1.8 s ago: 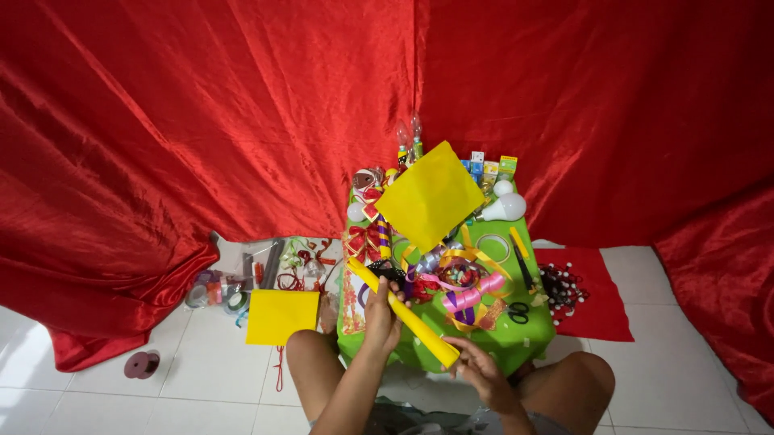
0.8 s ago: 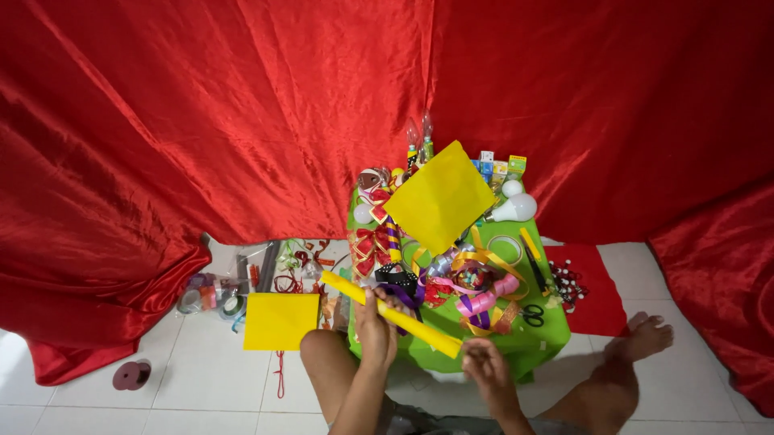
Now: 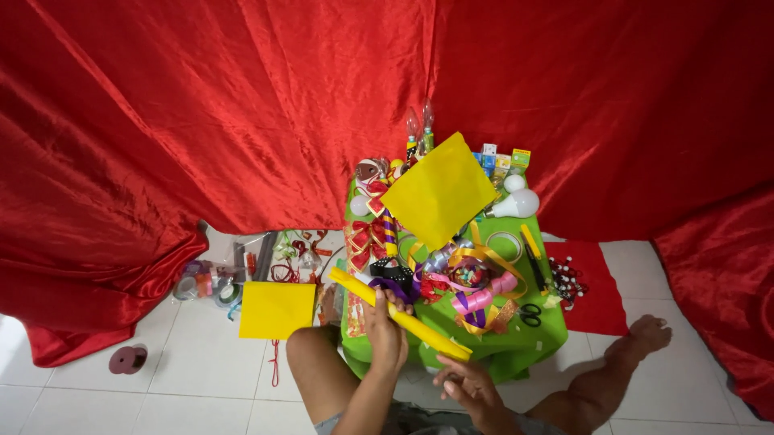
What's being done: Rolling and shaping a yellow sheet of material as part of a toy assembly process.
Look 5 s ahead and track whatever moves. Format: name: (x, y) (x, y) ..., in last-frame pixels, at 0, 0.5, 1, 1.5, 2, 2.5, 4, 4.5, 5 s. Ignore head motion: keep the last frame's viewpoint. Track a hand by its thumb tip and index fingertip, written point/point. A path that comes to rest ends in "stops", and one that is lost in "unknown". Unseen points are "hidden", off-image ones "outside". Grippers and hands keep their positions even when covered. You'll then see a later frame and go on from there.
rolled yellow sheet tube: (400, 317) (409, 319) (436, 322) (436, 322) (454, 326) (452, 339) (475, 366) (469, 362) (451, 363)
left hand: (378, 292)/(384, 292) (387, 296)/(390, 295) (410, 303)/(416, 302) (411, 303)/(416, 301) (411, 309)/(416, 295) (424, 327)/(426, 312) (419, 353)/(417, 344) (421, 345)/(412, 326) (440, 354)/(430, 330)
right hand: (449, 386)/(439, 358) (450, 382)/(446, 353) (475, 356)/(479, 348) (477, 357)/(481, 352) (501, 355)/(500, 343) (502, 371)/(519, 339) (483, 383)/(476, 352) (475, 385)/(477, 359) (455, 391)/(456, 365)

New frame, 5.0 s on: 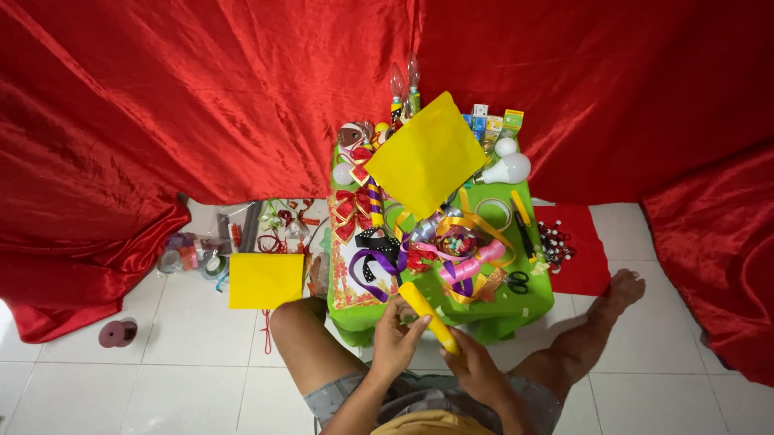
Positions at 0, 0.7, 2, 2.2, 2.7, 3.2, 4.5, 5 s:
rolled yellow sheet tube: (439, 329) (433, 325) (438, 336) (440, 322) (434, 325) (441, 323) (461, 331) (457, 331)
left hand: (427, 321)/(418, 298) (436, 326)/(413, 302) (420, 318)/(420, 287) (424, 314)/(410, 297) (426, 320)/(409, 302) (423, 326)/(406, 303) (439, 362)/(427, 354) (434, 356)/(420, 352)
right hand: (443, 355)/(444, 331) (436, 356)/(434, 332) (448, 362)/(433, 347) (445, 350)/(446, 327) (438, 352)/(441, 326) (449, 353)/(453, 326) (471, 347)/(465, 321) (463, 338)/(457, 318)

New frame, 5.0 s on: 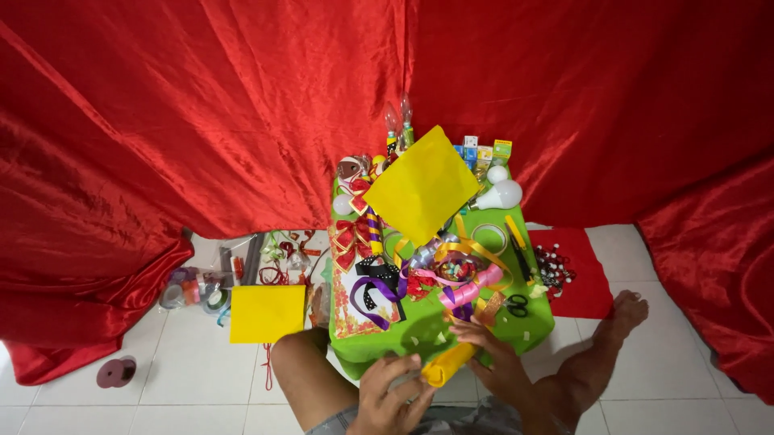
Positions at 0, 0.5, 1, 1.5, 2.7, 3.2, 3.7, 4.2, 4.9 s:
rolled yellow sheet tube: (457, 356) (457, 345) (467, 339) (471, 338) (470, 340) (462, 351) (461, 355) (455, 357) (451, 357)
left hand: (434, 382)/(420, 378) (427, 381)/(422, 378) (429, 379)/(417, 376) (423, 369)/(412, 357) (422, 372)/(413, 347) (415, 385)/(417, 363) (404, 382)/(415, 365) (410, 377)/(416, 359) (404, 377)/(410, 359)
right hand: (464, 364)/(457, 343) (463, 347)/(461, 327) (474, 343)/(474, 324) (481, 347)/(478, 325) (479, 350)/(475, 328) (469, 357)/(463, 337) (468, 361)/(458, 341) (472, 358)/(467, 340) (468, 356)/(473, 343)

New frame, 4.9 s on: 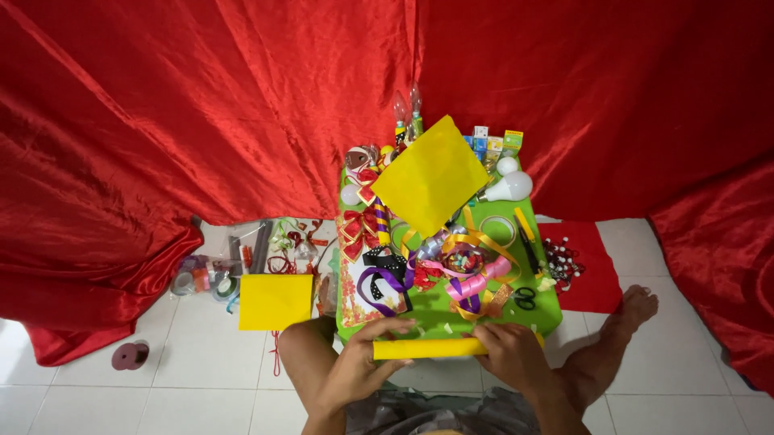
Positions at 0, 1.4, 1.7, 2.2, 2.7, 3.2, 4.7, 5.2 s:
rolled yellow sheet tube: (457, 347) (438, 330) (440, 329) (463, 331) (463, 331) (468, 332) (462, 330) (457, 328)
left hand: (409, 365)/(416, 347) (378, 347)/(379, 322) (380, 345)/(382, 326) (407, 354)/(407, 317) (405, 347)/(405, 328) (410, 358)/(413, 345) (405, 349)/(407, 316) (400, 341)/(400, 320)
right hand: (474, 346)/(479, 334) (533, 341)/(548, 328) (519, 338)/(512, 315) (537, 325)/(529, 318) (540, 326)/(532, 315) (545, 325)/(528, 307) (537, 330)/(525, 324) (531, 330)/(521, 325)

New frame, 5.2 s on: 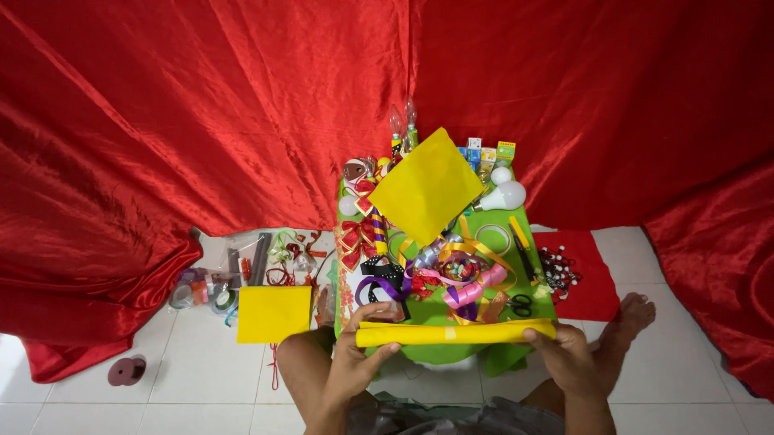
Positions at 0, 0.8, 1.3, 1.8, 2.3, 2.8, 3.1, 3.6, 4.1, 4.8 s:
rolled yellow sheet tube: (456, 334) (456, 335) (462, 339) (464, 333) (460, 334) (416, 303) (452, 328) (469, 334) (441, 328) (445, 314)
left hand: (399, 347)/(399, 327) (400, 349)/(391, 301) (402, 355)/(405, 342) (405, 354)/(406, 331) (403, 348)/(401, 337) (391, 328)/(390, 312) (433, 350)/(413, 355) (452, 377)/(443, 361) (431, 315)/(413, 293) (433, 306)/(423, 293)
right hand: (530, 335)/(519, 331) (531, 337)/(522, 334) (536, 338)/(523, 328) (544, 332)/(598, 292) (536, 336)/(526, 324) (495, 326)/(523, 298) (461, 335)/(450, 312) (450, 329)/(448, 314) (437, 348)/(440, 322) (441, 332)/(448, 306)

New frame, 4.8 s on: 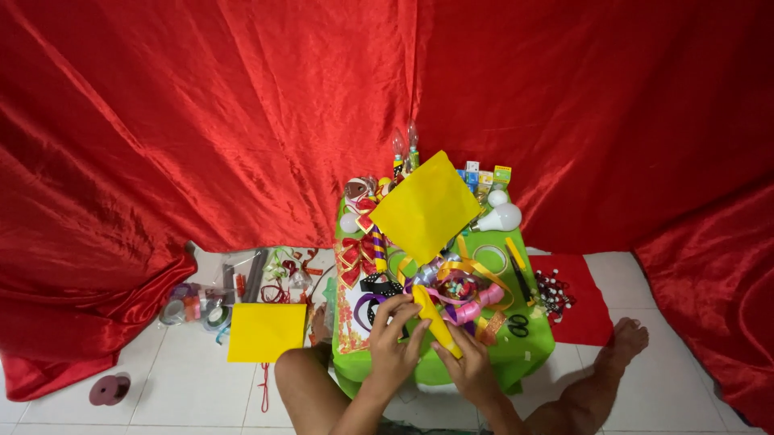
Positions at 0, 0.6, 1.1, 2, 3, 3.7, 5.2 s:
rolled yellow sheet tube: (440, 330) (442, 329) (447, 334) (445, 340) (442, 333) (443, 334) (460, 348)
left hand: (429, 321)/(421, 308) (440, 328)/(422, 305) (443, 328)/(428, 313) (424, 336)/(419, 328) (424, 332)/(409, 317) (429, 332)/(401, 312) (430, 361)/(414, 345)
right hand: (436, 348)/(443, 322) (438, 345)/(446, 320) (442, 348)/(451, 322) (442, 353)/(448, 329) (448, 349)/(455, 324) (450, 351)/(455, 329) (458, 356)/(461, 341)

